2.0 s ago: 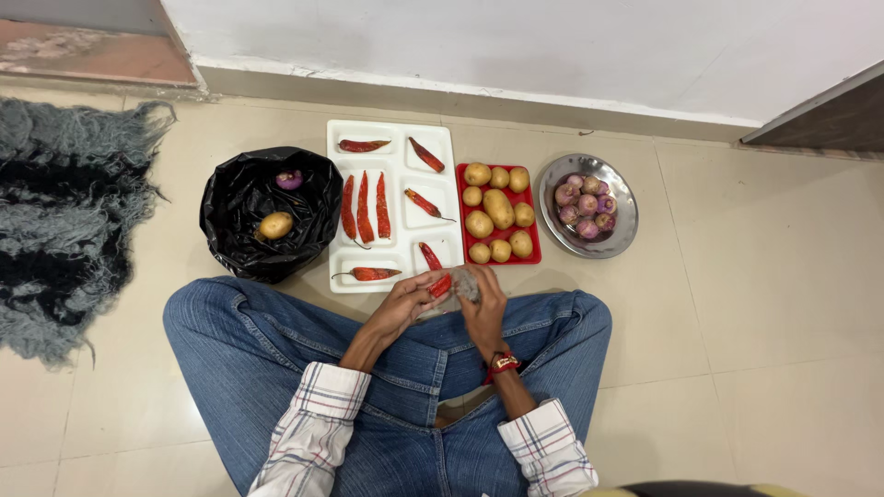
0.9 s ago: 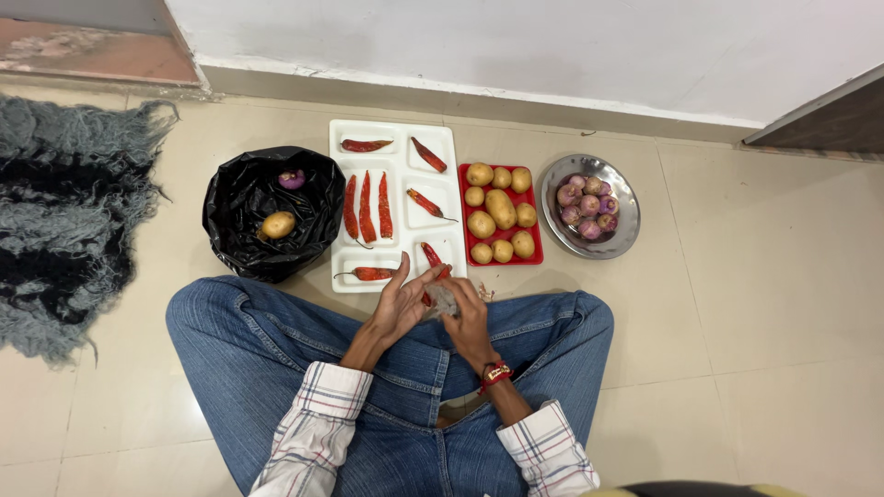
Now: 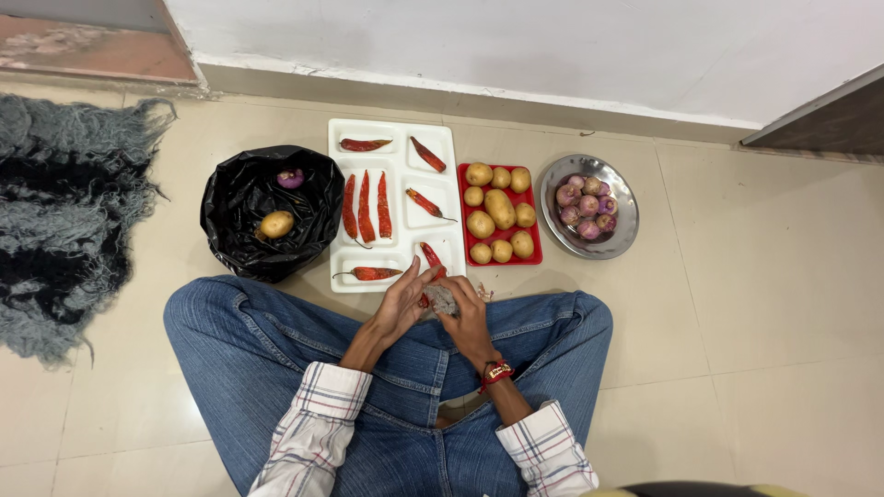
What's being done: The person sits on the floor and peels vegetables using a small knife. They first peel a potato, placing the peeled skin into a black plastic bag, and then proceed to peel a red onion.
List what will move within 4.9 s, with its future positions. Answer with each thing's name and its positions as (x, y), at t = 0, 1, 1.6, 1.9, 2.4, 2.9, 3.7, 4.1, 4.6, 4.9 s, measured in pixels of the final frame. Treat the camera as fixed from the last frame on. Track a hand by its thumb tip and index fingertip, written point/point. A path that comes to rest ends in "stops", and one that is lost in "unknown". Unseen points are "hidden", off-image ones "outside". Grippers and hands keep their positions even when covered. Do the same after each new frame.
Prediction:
red chili pepper: (432, 286) (435, 279) (439, 291) (444, 290) (429, 269) (434, 269) (371, 196) (361, 202) stops
grey cloth: (441, 300) (435, 312) (459, 288) (465, 281) (446, 299) (451, 298) (417, 197) (401, 197) (393, 201) (392, 203)
left hand: (411, 261)/(437, 270) (404, 258)/(439, 265) (433, 301)/(444, 274) (431, 306)/(448, 275) (426, 270)/(433, 257) (430, 263)/(430, 252) (352, 194)/(350, 198) (339, 202)/(333, 205) stops
right hand: (436, 308)/(434, 282) (432, 320)/(426, 292) (455, 295)/(459, 268) (467, 291)/(469, 261) (436, 294)/(433, 289) (430, 296)/(430, 287) (397, 195)/(397, 197) (381, 197)/(384, 199) stops

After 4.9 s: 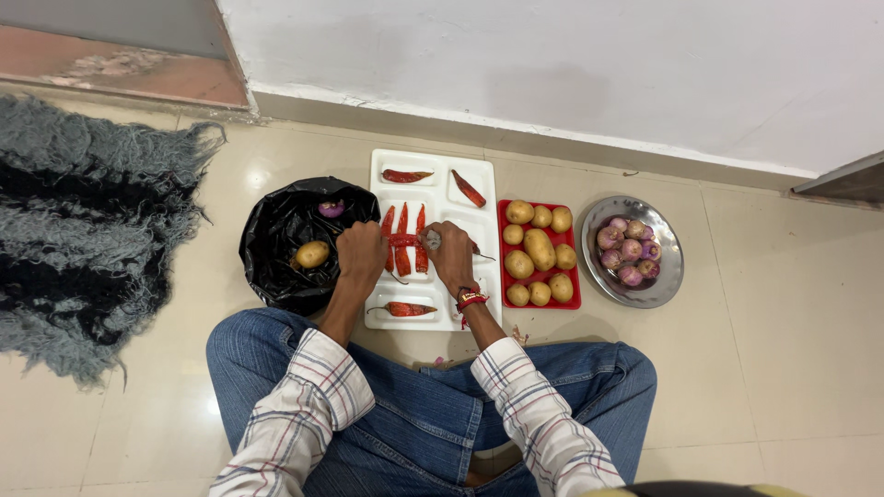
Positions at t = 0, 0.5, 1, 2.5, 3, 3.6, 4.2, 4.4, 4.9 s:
red chili pepper: (402, 240) (408, 239) (401, 242) hidden (413, 258) stops
grey cloth: (432, 240) (417, 261) (411, 264) (377, 274) (500, 298) (531, 326) (518, 347) (509, 352) (531, 346)
yellow potato: (312, 254) (312, 254) (312, 254) (315, 256) (449, 285) (492, 311) (490, 339) (485, 335) (495, 336)
left hand: (381, 236)/(374, 241) (392, 257)/(398, 251) (397, 268)/(394, 258) (311, 266)/(318, 244) (443, 289)/(454, 267) (501, 329)/(497, 293) (498, 357)/(500, 323) (493, 353)/(496, 321) (503, 359)/(500, 320)
right hand: (421, 239)/(425, 233) (424, 272)/(413, 244) (407, 281)/(411, 250) (377, 258)/(362, 250) (504, 302)/(499, 273) (524, 325)/(532, 304) (513, 341)/(518, 326) (503, 350)/(508, 332) (526, 338)/(527, 325)

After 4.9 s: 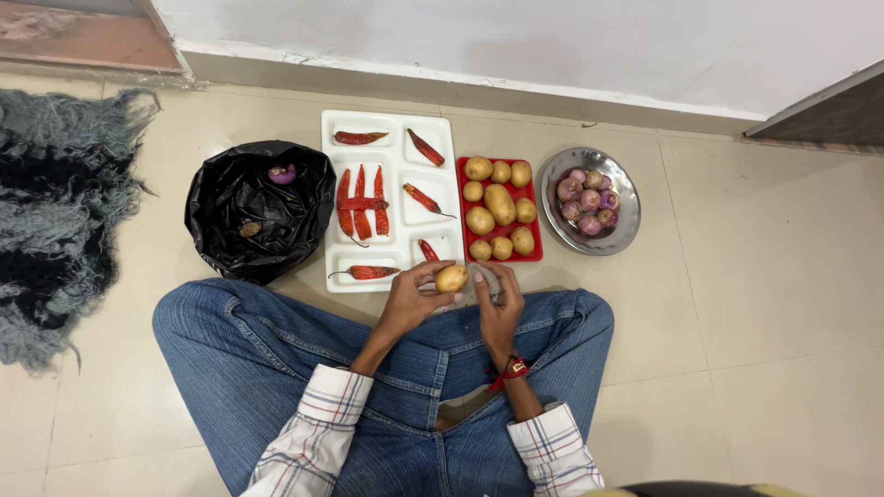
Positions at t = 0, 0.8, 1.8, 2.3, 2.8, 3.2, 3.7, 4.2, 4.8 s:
left hand: (458, 299)/(454, 263) (442, 285)/(450, 264) (443, 285)/(452, 265) (444, 286)/(453, 265) (444, 287)/(453, 266) (445, 287)/(455, 266) (445, 286)/(454, 267) (447, 283)/(455, 264) (461, 294)/(461, 267)
right hand: (478, 276)/(480, 264) (466, 279)/(473, 265) (465, 279)/(472, 268) (462, 279)/(465, 269) (463, 281)/(465, 269) (463, 281)/(464, 269) (461, 282)/(465, 268) (516, 268)/(508, 267) (478, 277)/(483, 265)

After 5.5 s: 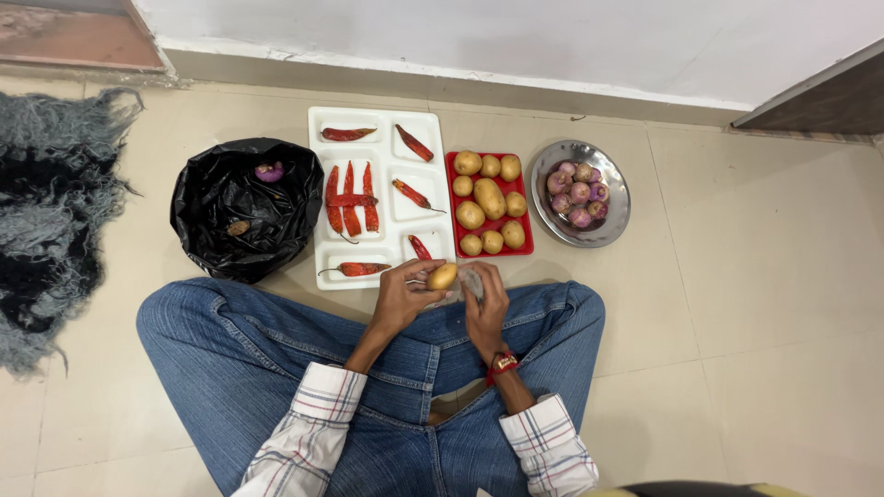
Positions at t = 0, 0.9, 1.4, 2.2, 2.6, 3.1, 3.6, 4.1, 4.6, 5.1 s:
left hand: (450, 295)/(447, 261) (445, 295)/(444, 257) (446, 297)/(441, 258) (444, 295)/(435, 259) (446, 291)/(441, 258) (444, 299)/(447, 260) (440, 297)/(441, 258) (452, 284)/(447, 250) stops

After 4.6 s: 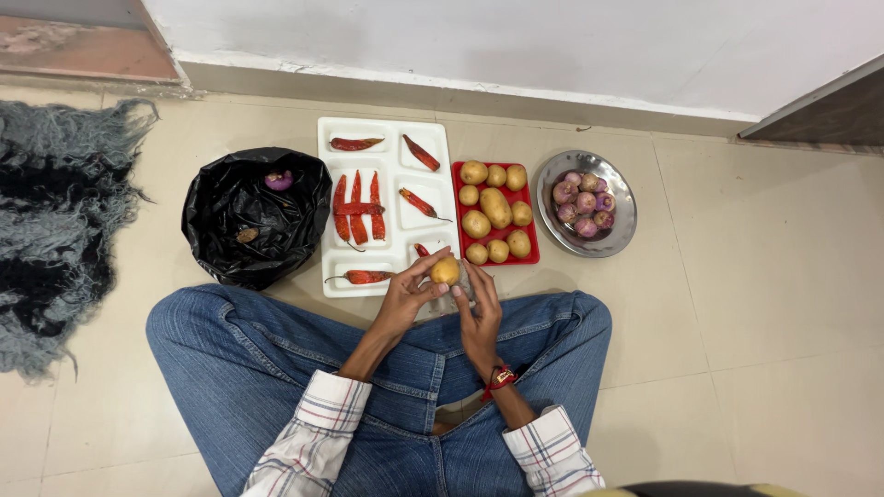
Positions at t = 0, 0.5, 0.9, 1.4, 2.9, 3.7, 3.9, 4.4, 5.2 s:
grey cloth: (463, 289) (463, 291) (456, 288) (440, 287) (470, 289) (474, 293) (469, 294) stops
left hand: (449, 289)/(446, 250) (449, 296)/(448, 255) (448, 297)/(448, 254) (439, 295)/(450, 258) (457, 301)/(454, 275) (446, 281)/(441, 263) (443, 281)/(438, 264) (440, 272)/(449, 266) (443, 273)/(434, 266)
right hand: (455, 289)/(465, 263) (458, 291)/(463, 270) (459, 294)/(458, 273) (445, 300)/(435, 285) (468, 283)/(464, 266) (467, 285)/(475, 267) (458, 290)/(461, 274) stops

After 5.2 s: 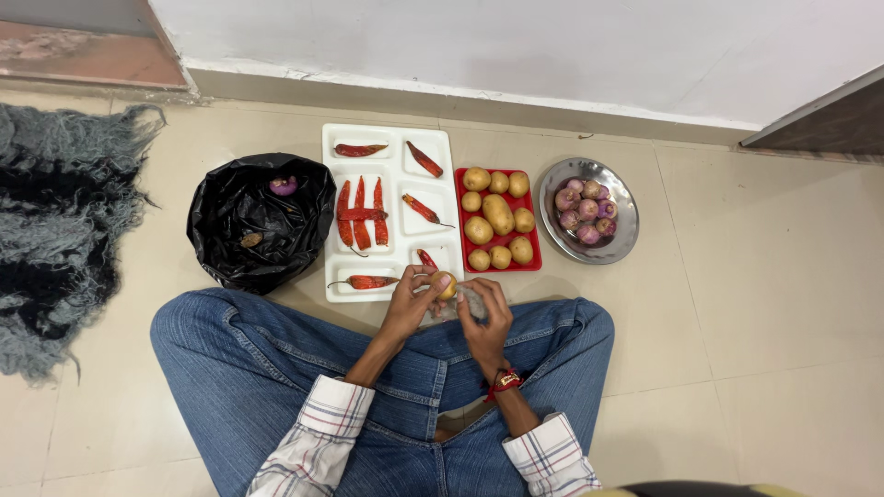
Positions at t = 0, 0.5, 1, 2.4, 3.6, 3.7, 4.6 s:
grey cloth: (468, 302) (469, 298) (478, 291) (476, 296) (487, 279) (487, 280) (483, 289)
left hand: (445, 280)/(436, 273) (452, 289)/(438, 271) (452, 288)/(447, 264) (453, 296)/(454, 260) (447, 278)/(452, 263) (446, 279)/(451, 265) (458, 301)/(459, 274)
right hand: (461, 294)/(463, 282) (462, 293)/(464, 281) (475, 282)/(475, 270) (468, 286)/(467, 283) (483, 278)/(488, 264) (483, 278)/(489, 265) (471, 291)/(489, 265)

